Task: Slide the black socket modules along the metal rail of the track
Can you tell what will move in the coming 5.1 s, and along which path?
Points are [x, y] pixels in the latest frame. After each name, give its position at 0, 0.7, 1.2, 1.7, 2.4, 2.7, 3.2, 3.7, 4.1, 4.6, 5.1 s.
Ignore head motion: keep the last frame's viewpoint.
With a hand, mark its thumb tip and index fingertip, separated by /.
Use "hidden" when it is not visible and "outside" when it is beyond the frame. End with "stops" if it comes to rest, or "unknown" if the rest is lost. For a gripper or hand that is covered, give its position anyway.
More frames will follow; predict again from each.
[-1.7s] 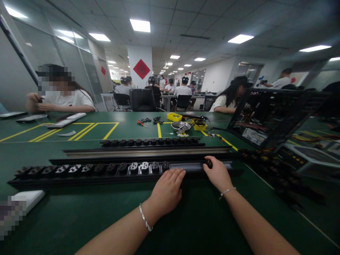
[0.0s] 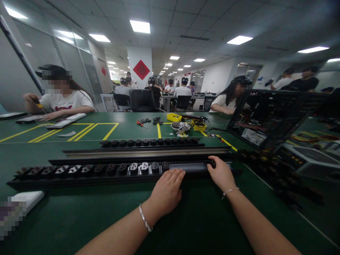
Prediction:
black socket module: [212, 164] [215, 163] [216, 163] [216, 163] [219, 163] [219, 162] [221, 163] [222, 162] [225, 162] [226, 163] [229, 162]
right hand: [209, 164]/[208, 158] [212, 163]/[211, 158] [213, 163]/[212, 157] [213, 163]/[212, 157] [216, 163]/[214, 157] [216, 163]/[215, 157] [218, 163]/[217, 157] [219, 163]/[219, 157] [221, 163]/[221, 158] [223, 163]/[222, 158] [225, 163]/[226, 158]

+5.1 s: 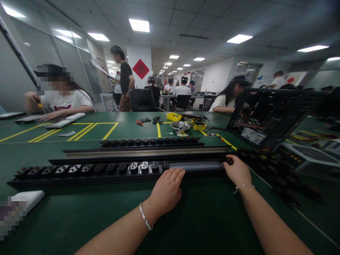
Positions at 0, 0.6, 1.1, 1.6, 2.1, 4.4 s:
black socket module: [229, 161] [233, 161] [236, 160] [238, 161] [239, 161] [268, 171]
right hand: [225, 162]/[226, 157] [228, 162]/[229, 157] [230, 161]/[234, 157] [232, 161]/[235, 157] [233, 161]/[237, 157] [258, 167]/[259, 165]

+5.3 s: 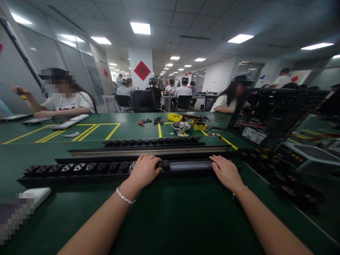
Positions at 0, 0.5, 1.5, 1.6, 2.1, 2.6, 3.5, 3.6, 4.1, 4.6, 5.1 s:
black socket module: [165, 165] [165, 165] [167, 165] [167, 165] [168, 165] [169, 165] [171, 165] [171, 165] [173, 165] stops
left hand: [160, 168]/[162, 161] [162, 167]/[163, 163] [163, 166]/[163, 164] [163, 166]/[164, 164] [164, 166]/[164, 166] [166, 168]/[167, 166] [167, 168]/[168, 166] [167, 168]/[168, 166] [171, 172]/[170, 165] [169, 174]/[171, 167] [169, 174]/[172, 172]

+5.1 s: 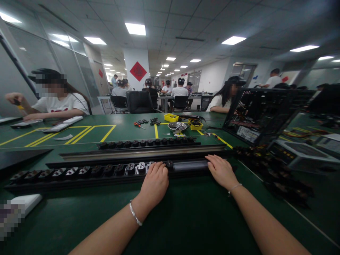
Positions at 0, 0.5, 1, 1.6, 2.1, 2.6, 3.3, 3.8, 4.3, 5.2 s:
black socket module: [170, 165] [171, 165] [172, 165] [173, 165] [174, 166] [176, 165] [178, 165] [179, 165] [181, 165] [184, 165]
right hand: [209, 162]/[205, 158] [209, 162]/[204, 157] [200, 166]/[195, 161] [186, 178]/[176, 171] [187, 178]/[177, 171] [188, 178]/[178, 170] [191, 178]/[180, 170] [193, 177]/[182, 170] [195, 178]/[184, 169] [198, 176]/[187, 169]

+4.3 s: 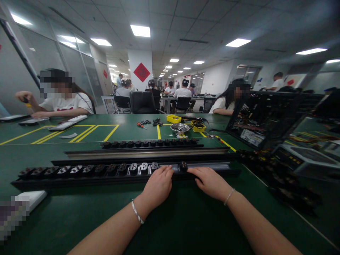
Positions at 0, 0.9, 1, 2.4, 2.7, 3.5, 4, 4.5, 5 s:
black socket module: [183, 166] [186, 167] [187, 166] [191, 167] [192, 167] [194, 166] [195, 165] [196, 165] [201, 165]
right hand: [197, 180]/[186, 171] [200, 179]/[189, 171] [201, 179]/[190, 171] [189, 167]/[188, 162] [189, 167]/[188, 162] [191, 166]/[190, 162] [191, 166]/[192, 163] [194, 166]/[194, 160] [198, 165]/[198, 160]

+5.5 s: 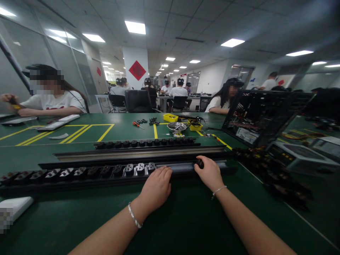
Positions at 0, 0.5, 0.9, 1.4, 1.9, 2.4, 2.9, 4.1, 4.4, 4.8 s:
black socket module: [200, 163] [203, 162] [204, 163] [206, 163] [206, 162] [208, 162] [208, 162] [211, 162] stops
right hand: [197, 164]/[197, 159] [201, 164]/[200, 158] [202, 164]/[201, 159] [204, 163]/[202, 158] [204, 163]/[203, 158] [206, 163]/[204, 158] [206, 163]/[204, 157] [209, 163]/[207, 157] stops

